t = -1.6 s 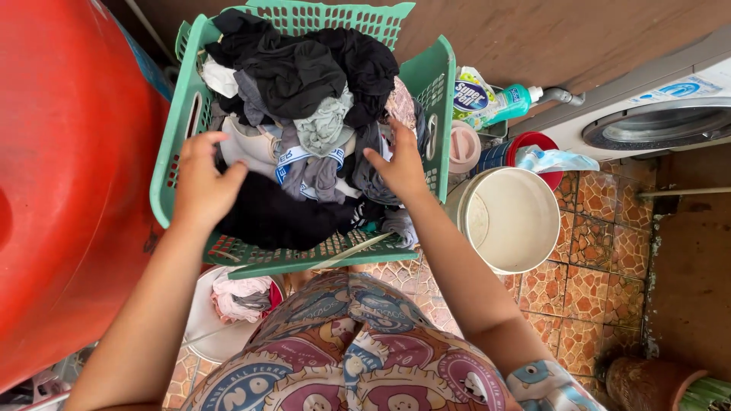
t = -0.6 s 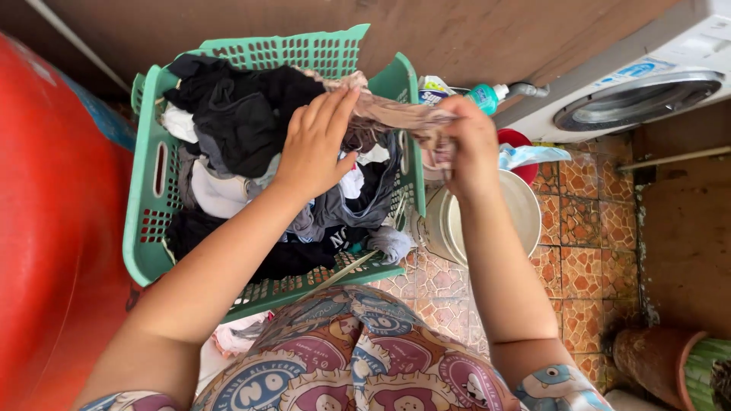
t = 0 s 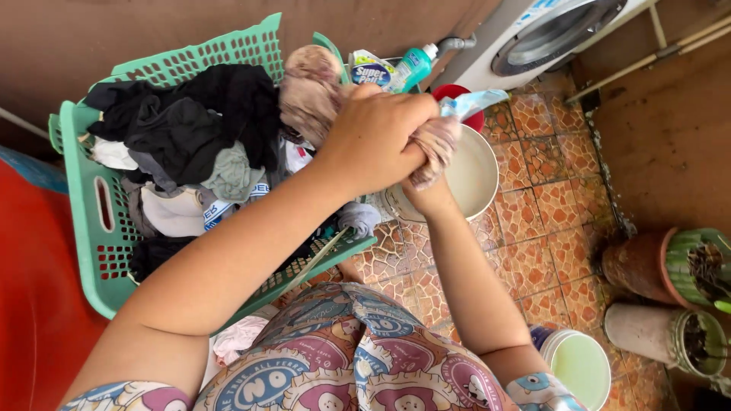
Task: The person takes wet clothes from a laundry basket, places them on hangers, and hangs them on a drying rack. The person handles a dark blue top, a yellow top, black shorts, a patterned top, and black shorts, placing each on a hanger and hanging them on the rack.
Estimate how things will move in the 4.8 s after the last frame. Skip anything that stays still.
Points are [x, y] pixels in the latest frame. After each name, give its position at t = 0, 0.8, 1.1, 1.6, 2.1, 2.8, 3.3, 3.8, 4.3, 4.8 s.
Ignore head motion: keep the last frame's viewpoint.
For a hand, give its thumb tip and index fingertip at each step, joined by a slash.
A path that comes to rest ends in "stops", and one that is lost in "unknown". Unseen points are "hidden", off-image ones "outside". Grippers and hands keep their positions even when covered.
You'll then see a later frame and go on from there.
beige and purple patterned top: [331, 103] [455, 258] [513, 312] [527, 377] [559, 399] [486, 370] [467, 381] outside outside outside
left hand: [419, 142]/[429, 123] [397, 243]/[404, 243] [514, 300]/[516, 294] [513, 358]/[515, 315] [513, 371]/[503, 361] [467, 354]/[476, 345] [415, 376]/[411, 360] outside outside outside
right hand: [397, 156]/[426, 93] [522, 251]/[527, 240] [573, 307]/[563, 284] [572, 368]/[563, 350] [631, 388]/[621, 379] [532, 370]/[526, 355] [522, 366]/[508, 353] outside outside outside

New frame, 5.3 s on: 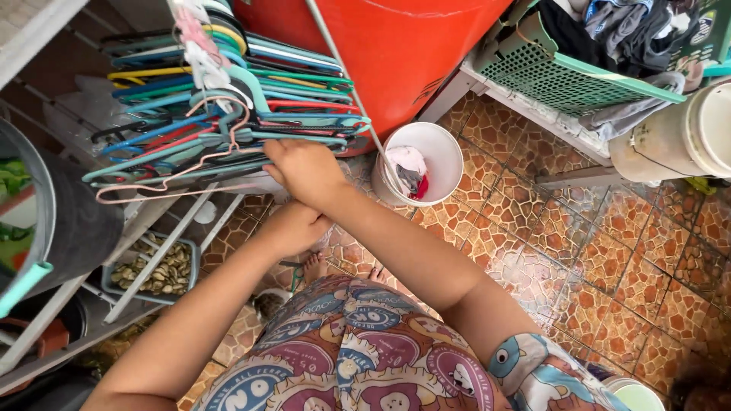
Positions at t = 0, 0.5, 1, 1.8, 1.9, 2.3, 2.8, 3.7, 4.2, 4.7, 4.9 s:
beige and purple patterned top: [359, 230] [324, 226] [407, 217] [449, 224] [456, 233] [537, 313] [652, 346] [642, 332] [624, 320] [623, 295] [617, 315]
pink wire hanger: [211, 166] [282, 145] [563, 153] [490, 234] [492, 240] [523, 272] [687, 378] outside [658, 404] [654, 386] [629, 345]
left hand: [328, 218]/[333, 217] [330, 199]/[340, 198] [421, 187]/[427, 188] [437, 153]/[437, 153] [447, 166]/[444, 165] [521, 215]/[522, 216] [654, 277]/[656, 268] [644, 253]/[655, 237] [618, 219]/[613, 217] [591, 178]/[598, 167] [618, 251]/[680, 236]
right hand: [270, 169]/[269, 152] [387, 147]/[366, 133] [566, 215]/[541, 230] [528, 242]/[530, 272] [533, 253]/[541, 281] [567, 295]/[555, 307] outside outside outside [704, 401]/[694, 409] [675, 360]/[666, 366]

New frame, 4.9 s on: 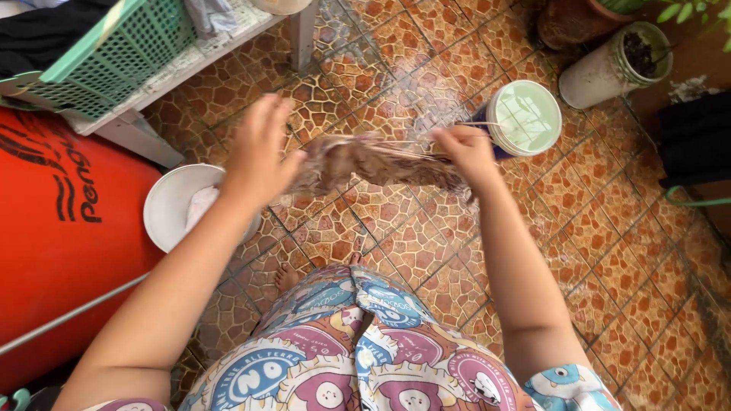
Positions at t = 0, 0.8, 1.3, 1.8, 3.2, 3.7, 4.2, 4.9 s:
beige and purple patterned top: [377, 163] [344, 177] [429, 189] [516, 177] outside outside outside outside
pink wire hanger: [428, 139] [352, 80] [600, 129] outside outside outside outside outside
left hand: [296, 153]/[289, 99] [305, 85]/[292, 98] [552, 109]/[525, 115] outside outside outside outside outside
right hand: [434, 138]/[436, 148] [519, 182]/[508, 179] [663, 205]/[658, 188] outside outside outside outside outside

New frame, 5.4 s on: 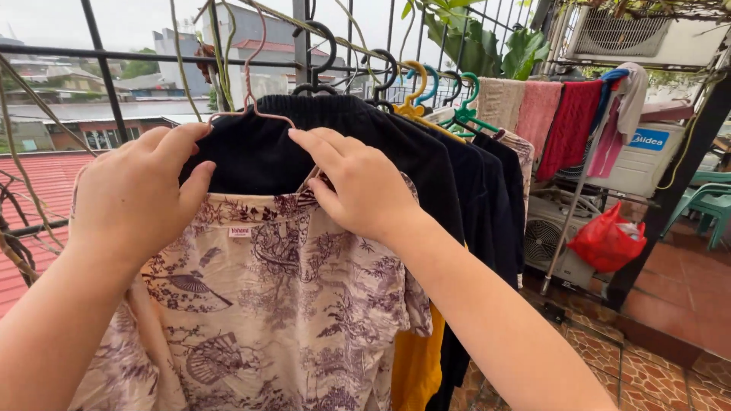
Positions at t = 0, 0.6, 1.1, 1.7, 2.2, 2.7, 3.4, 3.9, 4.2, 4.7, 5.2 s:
left hand: [207, 167]/[203, 131] [254, 287]/[234, 236] outside unknown
right hand: [313, 179]/[293, 132] [328, 247]/[310, 210] outside unknown

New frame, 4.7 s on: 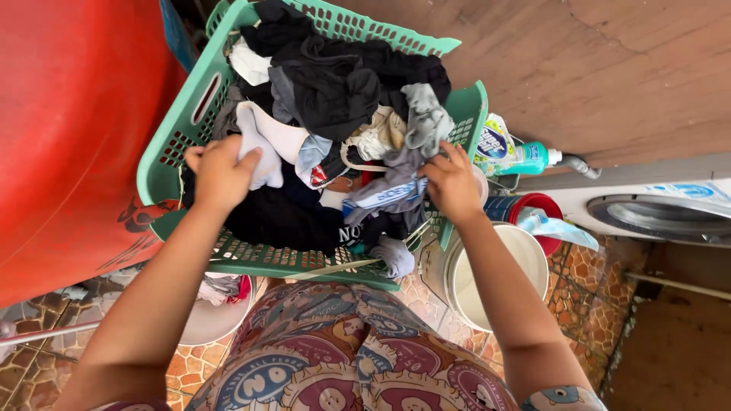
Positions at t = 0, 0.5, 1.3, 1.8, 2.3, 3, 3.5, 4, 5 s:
black pants: [274, 223] [274, 223] [274, 223] [286, 215] [380, 170] [392, 129] [402, 136] [402, 136] [425, 133]
grey briefs with blue and white waistband: [391, 192] [382, 191] [368, 211] stops
white bra: [263, 143] [216, 145] stops
light blue garment with red badge: [314, 158] [305, 141] [287, 110] [267, 127] [267, 127] [267, 127] [267, 127] [267, 127] [275, 124]
navy blue garment: hidden hidden hidden hidden hidden [281, 206] [312, 190] [346, 198] [346, 198]
left hand: [259, 151]/[247, 157] [321, 190]/[346, 144] [290, 132]/[285, 125] [269, 225]/[285, 194] [309, 201]/[308, 185] [297, 124]/[296, 98] [300, 181]/[310, 167] [252, 222]/[240, 220] [316, 175]/[305, 164]
right hand: [429, 180]/[423, 177] [391, 179]/[430, 141] [308, 193]/[331, 150] [355, 167]/[370, 160] [443, 141]/[435, 131] [470, 152]/[503, 127] [269, 241]/[294, 214] [314, 197]/[317, 183] [491, 164]/[460, 158]

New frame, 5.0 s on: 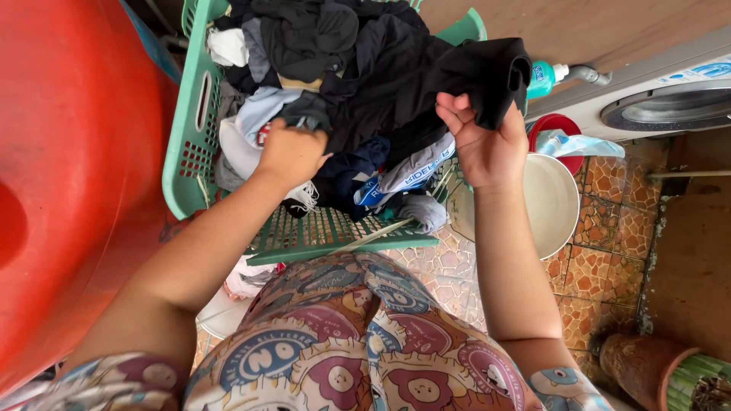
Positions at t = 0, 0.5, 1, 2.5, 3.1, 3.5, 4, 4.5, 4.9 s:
black pants: [428, 80] [426, 88] [380, 122] [613, 341] [542, 395] outside outside outside outside
small white frayed cloth: [303, 196] [303, 196] hidden outside outside outside outside outside outside
left hand: [327, 152]/[313, 145] [386, 123]/[392, 111] [357, 150]/[338, 164] [604, 359]/[646, 340] outside outside outside outside outside
right hand: [508, 93]/[474, 95] [374, 141]/[371, 145] [455, 89]/[447, 100] [725, 410]/[699, 381] outside outside outside outside outside

